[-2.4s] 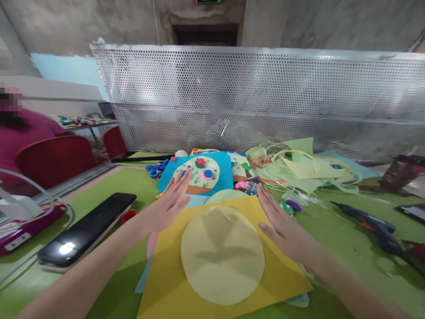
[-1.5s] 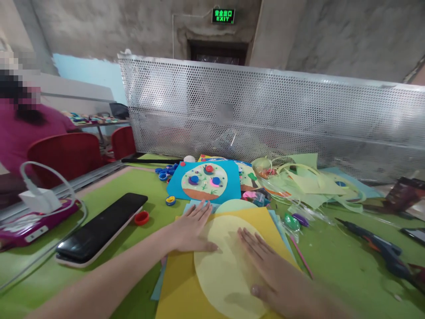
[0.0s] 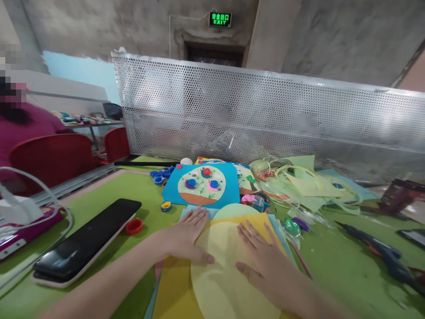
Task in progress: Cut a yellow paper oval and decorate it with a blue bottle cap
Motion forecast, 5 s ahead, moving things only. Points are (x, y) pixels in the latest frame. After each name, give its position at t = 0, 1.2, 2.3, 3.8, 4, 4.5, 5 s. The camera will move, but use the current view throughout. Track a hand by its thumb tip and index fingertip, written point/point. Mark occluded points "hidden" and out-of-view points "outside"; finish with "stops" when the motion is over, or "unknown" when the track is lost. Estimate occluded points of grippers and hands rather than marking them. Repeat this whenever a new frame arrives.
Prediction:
left hand: (226, 264)/(217, 212) (256, 306)/(247, 236) (252, 310)/(242, 244) outside/(275, 272) outside/(270, 277) outside/(247, 242) outside/(244, 242)
right hand: (243, 263)/(246, 230) (232, 302)/(235, 246) (233, 301)/(240, 243) (255, 231)/(263, 208) (249, 243)/(252, 215) (241, 266)/(246, 227) (241, 277)/(247, 235)

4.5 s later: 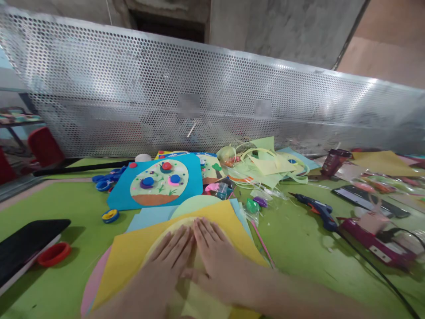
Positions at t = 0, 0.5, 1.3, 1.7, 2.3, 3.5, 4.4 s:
left hand: outside/(204, 239) outside/(202, 240) (198, 317)/(199, 237) outside/(199, 238) (204, 312)/(195, 238) (211, 310)/(204, 243) (213, 317)/(204, 227)
right hand: (191, 270)/(203, 224) (190, 283)/(205, 232) (182, 311)/(199, 237) (185, 305)/(199, 239) (195, 307)/(200, 240) (194, 309)/(201, 254) (209, 293)/(209, 238)

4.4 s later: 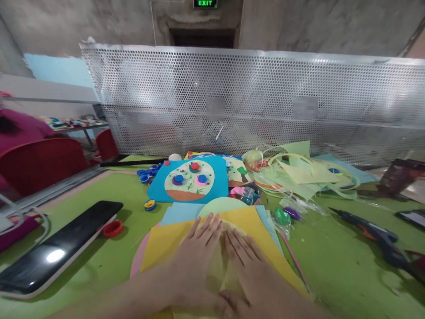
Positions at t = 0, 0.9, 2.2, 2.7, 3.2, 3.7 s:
left hand: (240, 317)/(230, 226) outside/(229, 226) outside/(229, 237) (233, 308)/(231, 244) (224, 296)/(222, 240) (229, 294)/(220, 240)
right hand: (235, 292)/(235, 238) (241, 289)/(235, 237) (219, 284)/(226, 230) (229, 281)/(225, 235) (219, 295)/(223, 245) (227, 277)/(219, 253)

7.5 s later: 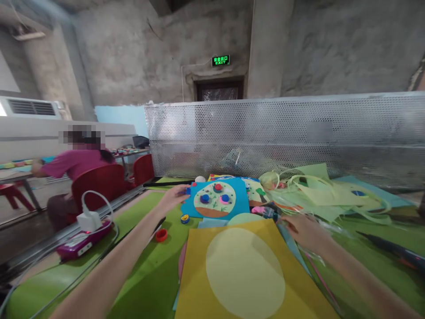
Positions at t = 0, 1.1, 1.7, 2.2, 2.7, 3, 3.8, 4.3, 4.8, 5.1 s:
blue bottle cap: hidden (250, 251) (264, 245) (263, 256) (262, 251) (256, 252) (259, 265) (252, 258) (257, 267) (255, 263)
right hand: (293, 224)/(291, 221) (260, 242)/(255, 265) (271, 226)/(264, 256) (269, 234)/(264, 279) (275, 242)/(259, 263) (264, 253)/(270, 261) (280, 262)/(274, 272) (262, 256)/(269, 270) (267, 253)/(275, 281) (268, 251)/(275, 272)

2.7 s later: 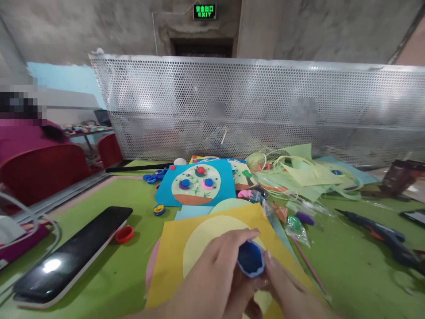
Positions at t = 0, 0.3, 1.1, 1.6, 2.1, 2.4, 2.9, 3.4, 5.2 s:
blue bottle cap: (250, 259) (242, 258) (245, 274) (238, 270) (243, 281) (242, 280) (240, 269) (251, 286) (235, 258)
left hand: (260, 269)/(268, 234) (239, 256)/(257, 230) (261, 284)/(258, 252) (249, 267)/(247, 253) (256, 277)/(250, 259) (261, 285)/(252, 259) (263, 279)/(252, 258) (264, 296)/(260, 272) (238, 265)/(240, 254)
right hand: (268, 247)/(245, 268) (252, 256)/(258, 264) (271, 264)/(264, 278) (250, 264)/(258, 281) (257, 262)/(265, 292) (260, 261)/(268, 288) (259, 257)/(257, 272) (274, 268)/(268, 284) unknown

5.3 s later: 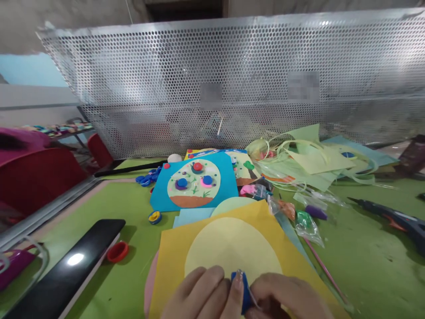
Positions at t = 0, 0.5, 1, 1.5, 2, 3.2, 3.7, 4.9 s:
blue bottle cap: (242, 291) (238, 309) (239, 314) (237, 293) (239, 303) (243, 286) (240, 285) (240, 273)
left hand: (250, 302)/(250, 285) outside/(254, 282) outside/(252, 297) (244, 318)/(244, 294) outside/(249, 316) (266, 309)/(250, 290) (264, 306)/(248, 287) (263, 284)/(245, 266)

